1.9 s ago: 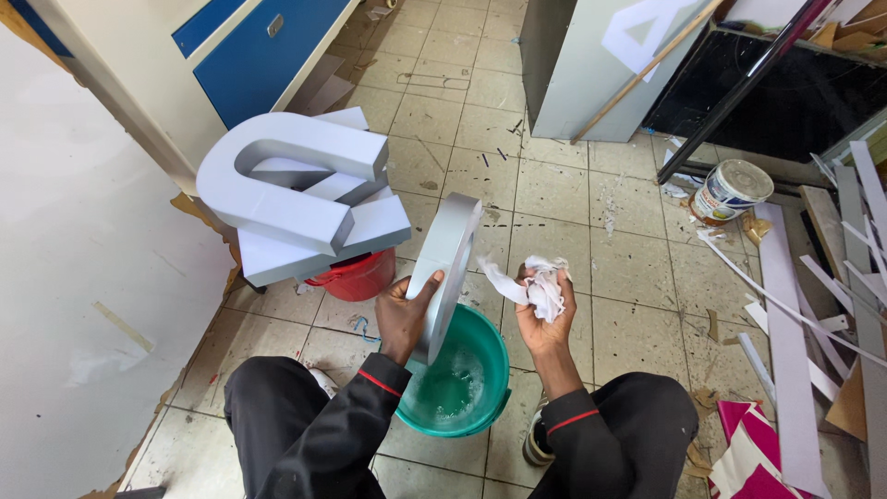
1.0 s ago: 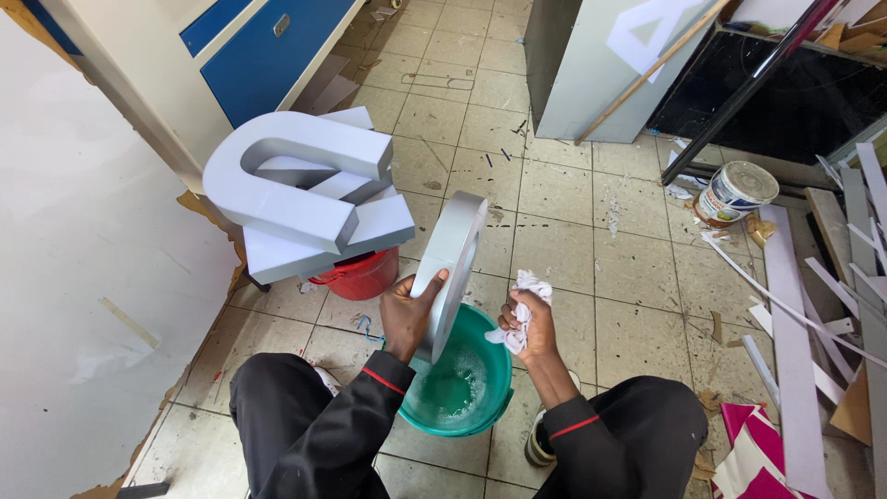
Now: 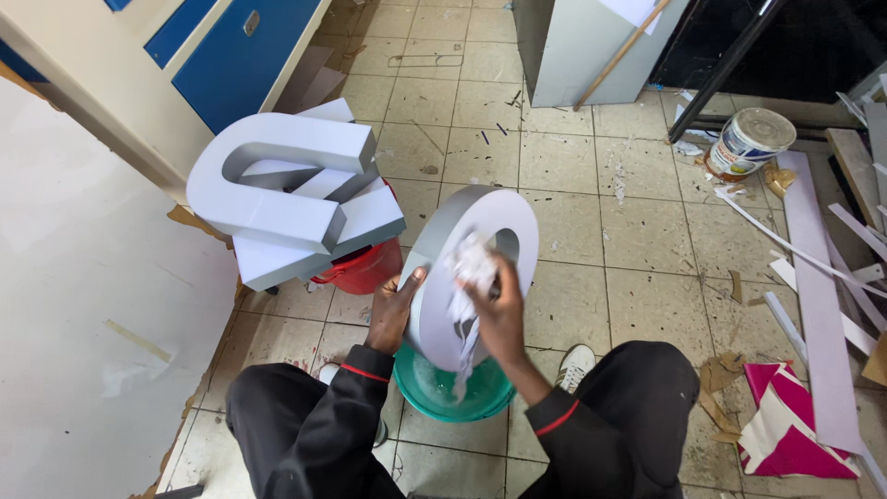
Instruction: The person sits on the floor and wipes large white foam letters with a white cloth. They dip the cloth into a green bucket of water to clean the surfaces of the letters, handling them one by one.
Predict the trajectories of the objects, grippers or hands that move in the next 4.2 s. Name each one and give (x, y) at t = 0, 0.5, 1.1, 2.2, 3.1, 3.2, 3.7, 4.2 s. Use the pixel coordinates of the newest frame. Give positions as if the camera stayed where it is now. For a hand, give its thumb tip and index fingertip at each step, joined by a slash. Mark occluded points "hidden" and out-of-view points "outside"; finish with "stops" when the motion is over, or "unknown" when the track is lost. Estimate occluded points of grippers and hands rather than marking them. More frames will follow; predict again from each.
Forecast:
white letter O: (471, 274) (475, 288) (463, 270) (462, 267) (467, 286) (463, 290) (483, 295) (473, 237)
white cloth: (468, 274) (430, 313) (526, 283) (480, 277) (495, 290) (503, 281) (585, 278) (564, 291)
left hand: (426, 270)/(421, 294) (423, 276)/(423, 298) (412, 266)/(411, 288) (447, 287)/(429, 314) (469, 316)/(436, 330) (469, 320)/(434, 332) (452, 328)/(426, 335) (376, 266)/(393, 273)
right hand: (463, 282)/(489, 253) (419, 342)/(425, 300) (524, 265)/(552, 264) (470, 299)/(494, 256) (483, 309)/(496, 272) (494, 299)/(508, 263) (592, 261)/(594, 243) (578, 269)/(569, 268)

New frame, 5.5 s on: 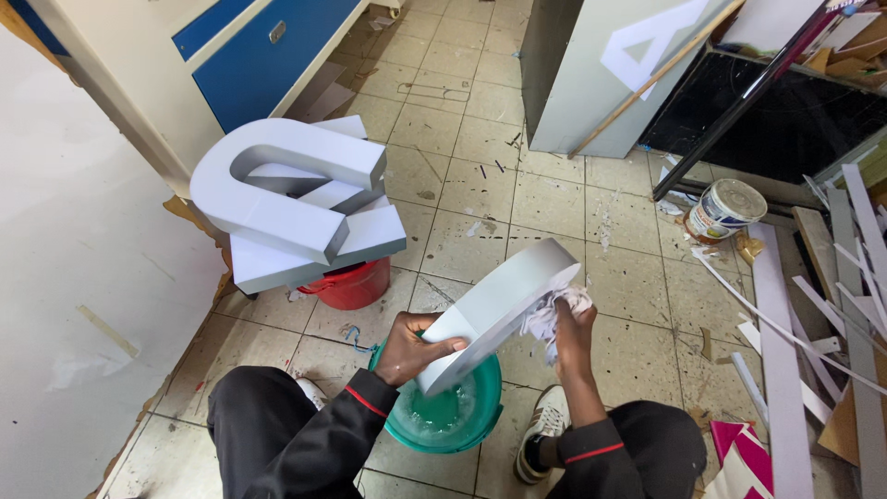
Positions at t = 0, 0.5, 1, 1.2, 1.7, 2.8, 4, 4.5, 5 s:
white letter O: (496, 312) (435, 247) (441, 234) (453, 237) (533, 222) (595, 336) stops
white letter U: (281, 184) (281, 184) (281, 184) (281, 184) (281, 184) (281, 184) (281, 184) (297, 186) (318, 177)
white cloth: (554, 316) (440, 384) (441, 387) (454, 387) (511, 366) (589, 371) (531, 306) (461, 380) (459, 372)
left hand: (469, 352)/(447, 357) (396, 272)/(389, 293) (326, 268)/(360, 240) (333, 272)/(378, 244) (417, 266)/(424, 249) (448, 404)/(431, 376) (303, 228)/(291, 225) (267, 169)/(269, 210) unknown
right hand: (559, 300)/(587, 302) (431, 380)/(434, 360) (463, 353)/(430, 350) (473, 353)/(445, 338) (541, 321)/(513, 327) (608, 339)/(588, 348) (524, 275)/(522, 283) (448, 349)/(450, 355) (444, 345)/(449, 354)

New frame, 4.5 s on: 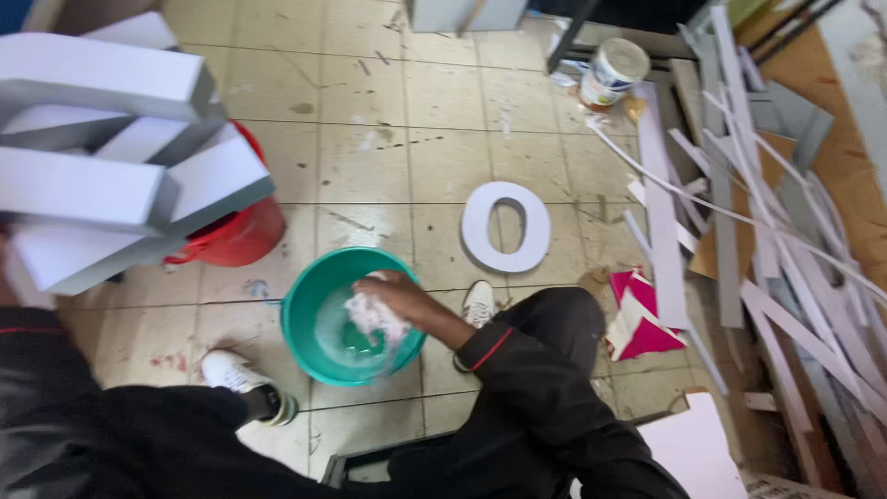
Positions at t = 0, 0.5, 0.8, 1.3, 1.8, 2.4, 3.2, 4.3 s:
white letter U: (90, 132) (106, 114) (117, 100) (339, 182) (383, 268) (370, 298) (361, 246) (317, 201)
white cloth: (377, 313) (371, 307) (363, 309) (362, 227) (441, 175) (403, 198) (405, 246) (372, 290)
right hand: (355, 286)/(359, 291) (348, 284)/(357, 291) (341, 285)/(335, 294) (357, 261)/(372, 199) (431, 184)/(457, 143) (402, 206)/(422, 168) (403, 215)/(407, 220) (367, 291)/(374, 265)

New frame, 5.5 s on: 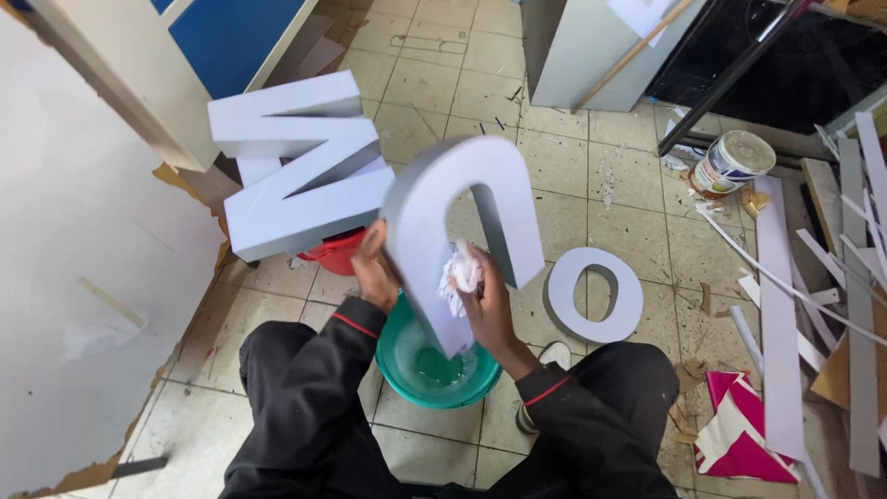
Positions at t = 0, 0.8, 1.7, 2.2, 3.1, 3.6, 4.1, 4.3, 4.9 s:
white letter U: (460, 233) (473, 265) (479, 254) (481, 240) (470, 237) (498, 269) (482, 252) (498, 260) (487, 254)
white cloth: (460, 277) (496, 275) (501, 272) (506, 269) (504, 252) (518, 238) (565, 249) (549, 258) (475, 293)
left hand: (382, 216)/(393, 208) (438, 254)/(446, 264) (456, 258)/(453, 268) (464, 299)/(458, 267) (446, 280)/(431, 244) (469, 305)/(461, 269) (443, 291)/(430, 252) (448, 298)/(436, 258) (459, 297)/(449, 258)
right hand: (458, 279)/(475, 247) (505, 260)/(506, 266) (509, 259)/(504, 245) (518, 255)/(510, 246) (489, 275)/(505, 241) (506, 254)/(519, 221) (570, 226)/(581, 221) (563, 236)/(561, 232) (483, 308)/(458, 285)

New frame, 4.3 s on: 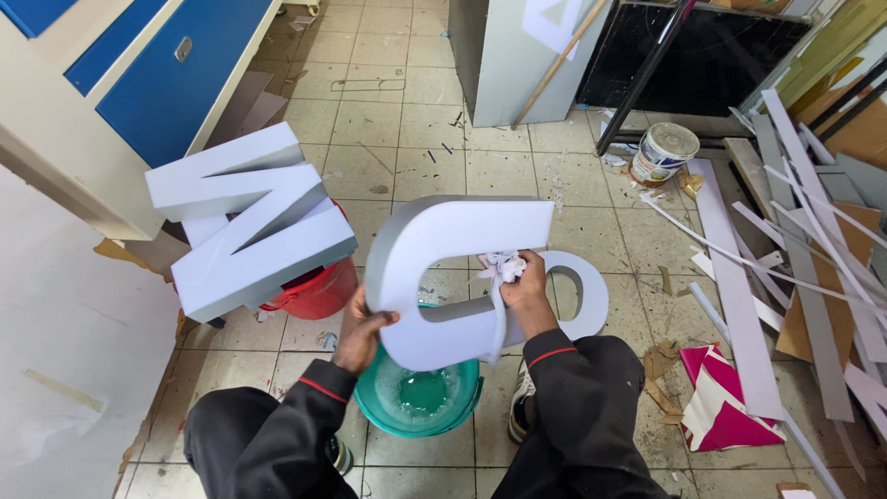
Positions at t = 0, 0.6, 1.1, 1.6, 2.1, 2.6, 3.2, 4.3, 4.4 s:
white letter U: (450, 277) (440, 274) (428, 278) (352, 220) (335, 209) (311, 189) (333, 190) (450, 263) (458, 263)
white cloth: (503, 268) (436, 314) (458, 296) (485, 302) (473, 305) (445, 320) (424, 340) (470, 282) (470, 287)
left hand: (408, 322)/(391, 286) (419, 320)/(404, 284) (393, 318)/(380, 278) (333, 284)/(304, 257) (289, 276)/(264, 252) (233, 287)/(236, 245) (259, 285)/(265, 248) (414, 324)/(398, 280) (426, 331)/(412, 291)
right hand: (512, 244)/(510, 241) (446, 326)/(419, 308) (467, 317)/(450, 292) (491, 276)/(473, 285) (468, 294)/(453, 283) (427, 293)/(431, 313) (399, 320)/(413, 335) (485, 262)/(474, 247) (485, 273)/(472, 256)

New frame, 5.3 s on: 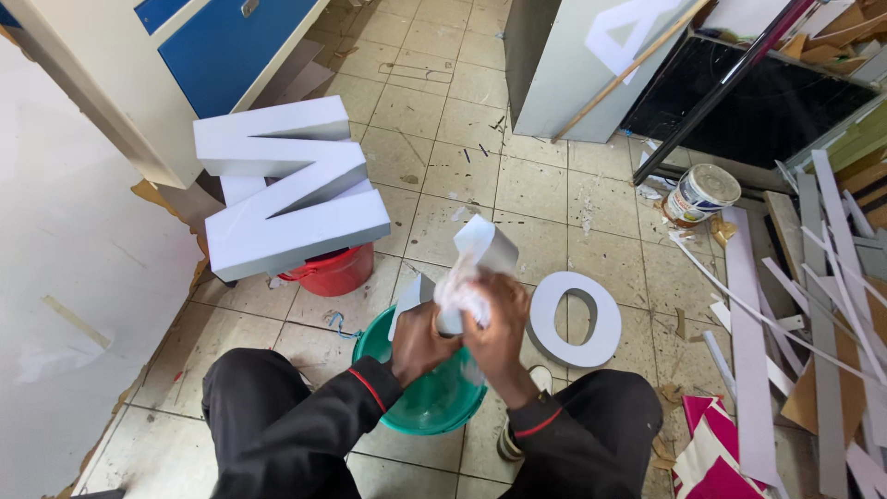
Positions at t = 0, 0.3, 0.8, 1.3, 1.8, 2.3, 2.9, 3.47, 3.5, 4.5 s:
white letter U: (464, 270) (453, 282) (474, 295) (473, 302) (470, 310) (454, 291) (511, 266) (473, 287) (472, 287) (454, 227)
white cloth: (462, 294) (471, 272) (534, 252) (535, 260) (543, 301) (556, 299) (530, 296) (466, 317) (467, 313) (482, 323)
left hand: (464, 332)/(448, 323) (465, 339)/(444, 319) (448, 345)/(433, 324) (444, 347)/(432, 326) (428, 353)/(420, 331) (410, 332)/(409, 301) (468, 337)/(462, 303) (447, 322)/(443, 289) (444, 320)/(440, 287) (428, 267)/(413, 254)
right hand: (464, 307)/(473, 287) (470, 297)/(478, 270) (534, 251)/(541, 231) (535, 269)/(540, 249) (547, 270)/(557, 264) (566, 268)/(551, 267) (529, 280)/(523, 274) (461, 322)/(456, 301) (467, 319)/(461, 300) (502, 287)/(485, 286)

